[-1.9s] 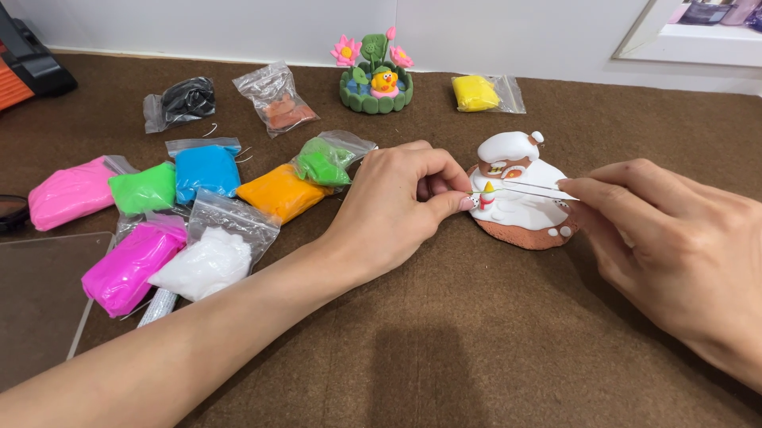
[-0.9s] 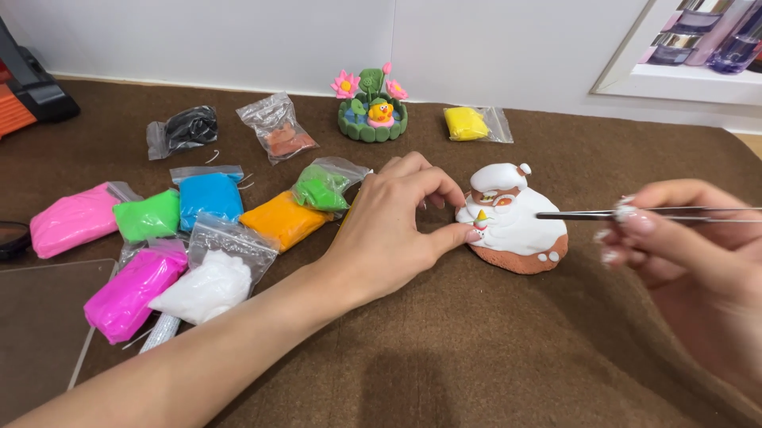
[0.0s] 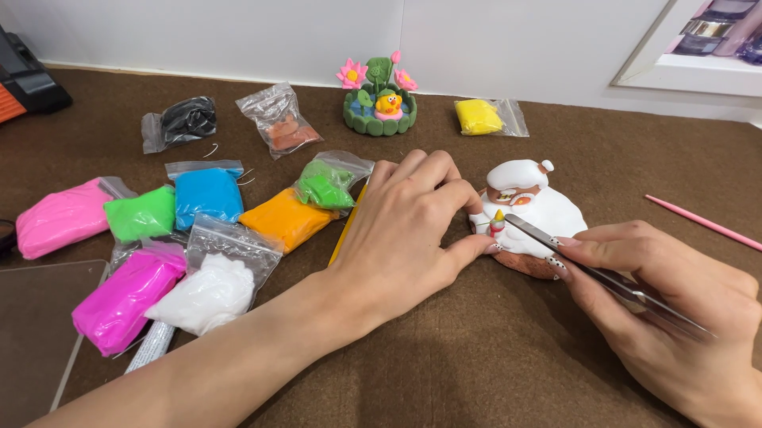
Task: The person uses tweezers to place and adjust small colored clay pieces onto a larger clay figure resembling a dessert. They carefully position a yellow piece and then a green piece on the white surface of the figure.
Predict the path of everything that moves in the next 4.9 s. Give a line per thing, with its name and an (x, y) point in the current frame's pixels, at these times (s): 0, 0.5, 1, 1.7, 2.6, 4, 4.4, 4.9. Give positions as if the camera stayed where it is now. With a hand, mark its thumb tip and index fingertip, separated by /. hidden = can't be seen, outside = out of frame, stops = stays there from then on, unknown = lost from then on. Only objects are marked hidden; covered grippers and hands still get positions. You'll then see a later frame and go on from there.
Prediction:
metal tweezers: (605, 276) (609, 277) (608, 278) (604, 282) (625, 265) (630, 273) (632, 274) (669, 195)
left hand: (489, 244)/(474, 215) (489, 243)/(473, 217) (489, 245)/(474, 218) (490, 244)/(473, 216) (497, 231)/(485, 220) (482, 217)/(484, 216) (465, 219)/(480, 199) (515, 274)/(484, 164)
right hand: (566, 268)/(570, 250) (567, 269)/(567, 244) (567, 270)/(567, 247) (562, 278)/(562, 251) (581, 254)/(586, 241) (583, 263)/(585, 245) (585, 257)/(588, 254) (652, 198)/(617, 182)

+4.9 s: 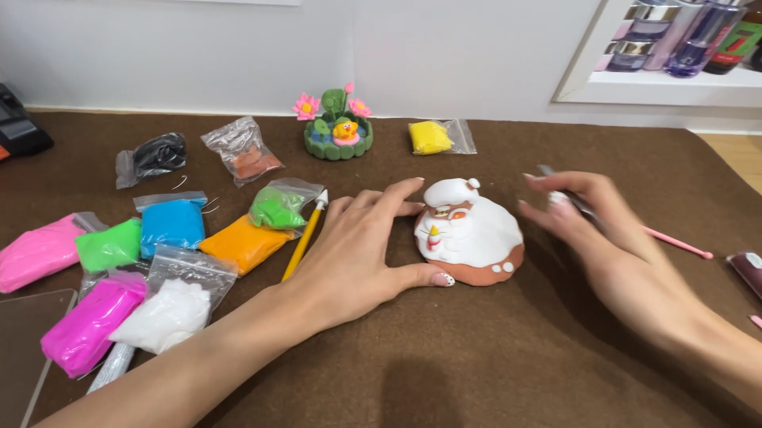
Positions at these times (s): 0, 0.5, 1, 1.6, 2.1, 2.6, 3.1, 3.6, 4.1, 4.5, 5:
metal tweezers: (577, 203) (656, 251) (544, 284) (528, 274) (525, 281) (539, 290) (525, 285) (526, 284) (527, 276) stops
white and brown clay house figure: (469, 235) (480, 258) (474, 257) stops
left hand: (448, 282)/(422, 183) (452, 295)/(437, 187) (421, 229)/(439, 208) (397, 228)/(439, 213) (394, 231)/(439, 209) (396, 254)/(415, 205) (398, 251)/(427, 212) (400, 251)/(425, 214) (400, 253)/(426, 219) (398, 250)/(421, 215) (404, 250)/(427, 219)
right hand: (560, 207)/(538, 193) (632, 245)/(592, 227) (505, 274)/(503, 260) (493, 268)/(503, 258) (486, 275)/(493, 260) (498, 277)/(511, 275) (484, 273)/(488, 263) (480, 275)/(487, 263) (485, 264)/(491, 256) stops

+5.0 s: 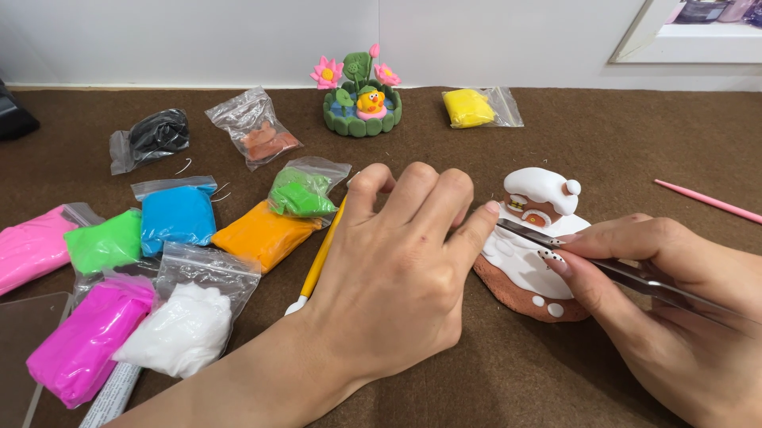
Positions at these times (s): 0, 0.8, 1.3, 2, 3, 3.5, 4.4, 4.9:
metal tweezers: (626, 277) (626, 278) (619, 277) (601, 280) (604, 281) (619, 275) (616, 275) (697, 271)
left hand: (465, 245)/(494, 205) (459, 241)/(484, 204) (456, 240)/(478, 199) (456, 241)/(475, 201) (462, 238)/(472, 208) (459, 240)/(475, 204) (459, 239)/(477, 207) (470, 275)/(459, 155)
right hand: (562, 259)/(571, 249) (562, 263)/(573, 251) (563, 266)/(567, 246) (562, 268)/(547, 252) (564, 270)/(548, 255) (563, 263)/(562, 245) (564, 261)/(562, 247) (649, 273)/(663, 248)

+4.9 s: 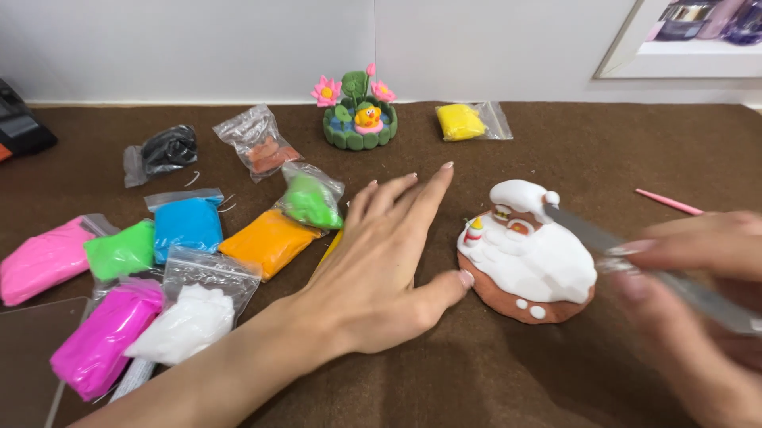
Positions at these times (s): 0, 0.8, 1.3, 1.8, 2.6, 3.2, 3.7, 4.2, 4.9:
metal tweezers: (667, 273) (648, 185) hidden hidden (731, 258) (729, 287) (731, 332) (731, 426) outside
white and brown clay house figure: (527, 257) (520, 246) (513, 243) (497, 260) (464, 275) (493, 321) (489, 316) stops
left hand: (461, 279)/(451, 167) (409, 229)/(410, 134) (487, 47)/(491, 122) (435, 68)/(444, 146) (373, 166)/(378, 171) (597, 194)/(571, 220) (670, 219)/(573, 291) (635, 221)/(569, 294) (624, 224)/(572, 301)
right hand: (625, 276)/(637, 253) (611, 164)/(585, 176) (741, 149)/(689, 161) (625, 191)/(613, 195) (740, 300)/(673, 235) (740, 292)/(673, 247) (707, 335)/(676, 302) (646, 385)/(664, 381) (633, 393)/(656, 403)

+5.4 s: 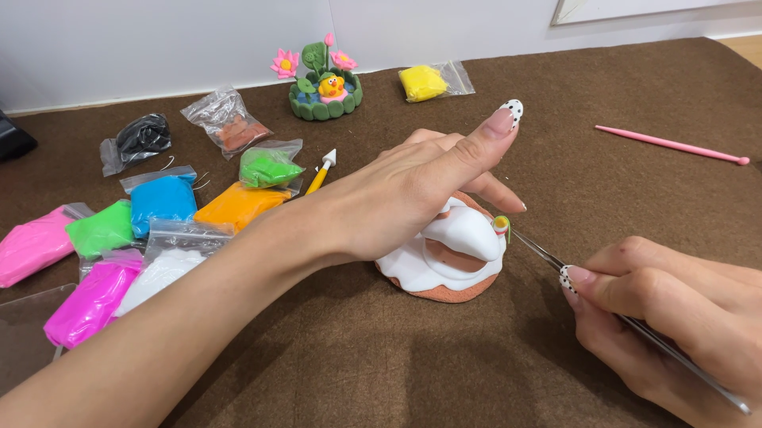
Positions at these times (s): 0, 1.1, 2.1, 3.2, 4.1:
metal tweezers: (629, 320) (622, 322) (604, 316) stops
left hand: (499, 113)/(520, 220) (503, 109)/(530, 220) (501, 85)/(487, 232) (518, 90)/(481, 246) (508, 82)/(480, 247)
right hand: (568, 296)/(588, 297) (566, 307)/(571, 292) (545, 289)/(561, 298) (546, 286)/(572, 303) (545, 289)/(566, 302)

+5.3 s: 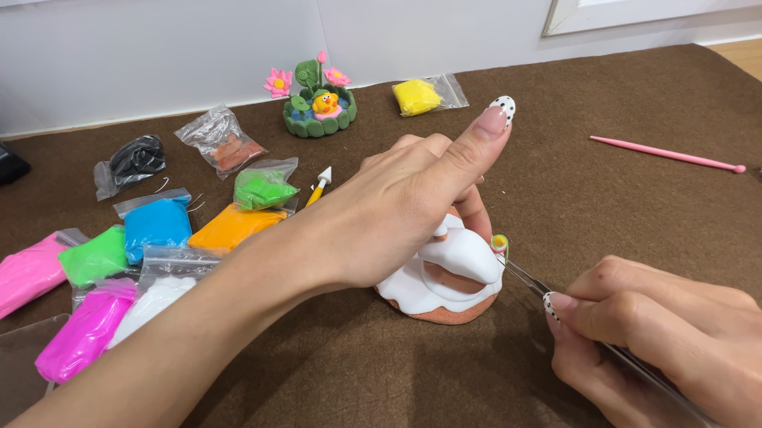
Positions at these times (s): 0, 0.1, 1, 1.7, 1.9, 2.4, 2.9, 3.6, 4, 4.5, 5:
metal tweezers: (613, 346) (612, 345) (613, 344) (613, 344) (615, 345) (635, 331) (655, 258) (644, 259) stops
left hand: (497, 109)/(484, 268) (497, 113)/(483, 265) (499, 117)/(491, 268) (499, 117)/(489, 266) (497, 114)/(487, 266) (493, 113)/(475, 268) (498, 150)/(495, 221) (501, 141)/(487, 225) (505, 145)/(484, 240) (506, 144)/(487, 237) (506, 145)/(492, 240)
right hand: (545, 308)/(567, 322) (545, 310)/(566, 322) (547, 308)/(569, 320) (546, 308)/(567, 321) (547, 307)/(568, 322) (558, 306)/(585, 317) (634, 270)/(644, 265) (598, 267)/(607, 266) (598, 268)/(612, 269) (600, 266)/(610, 266) (605, 269)/(617, 268)

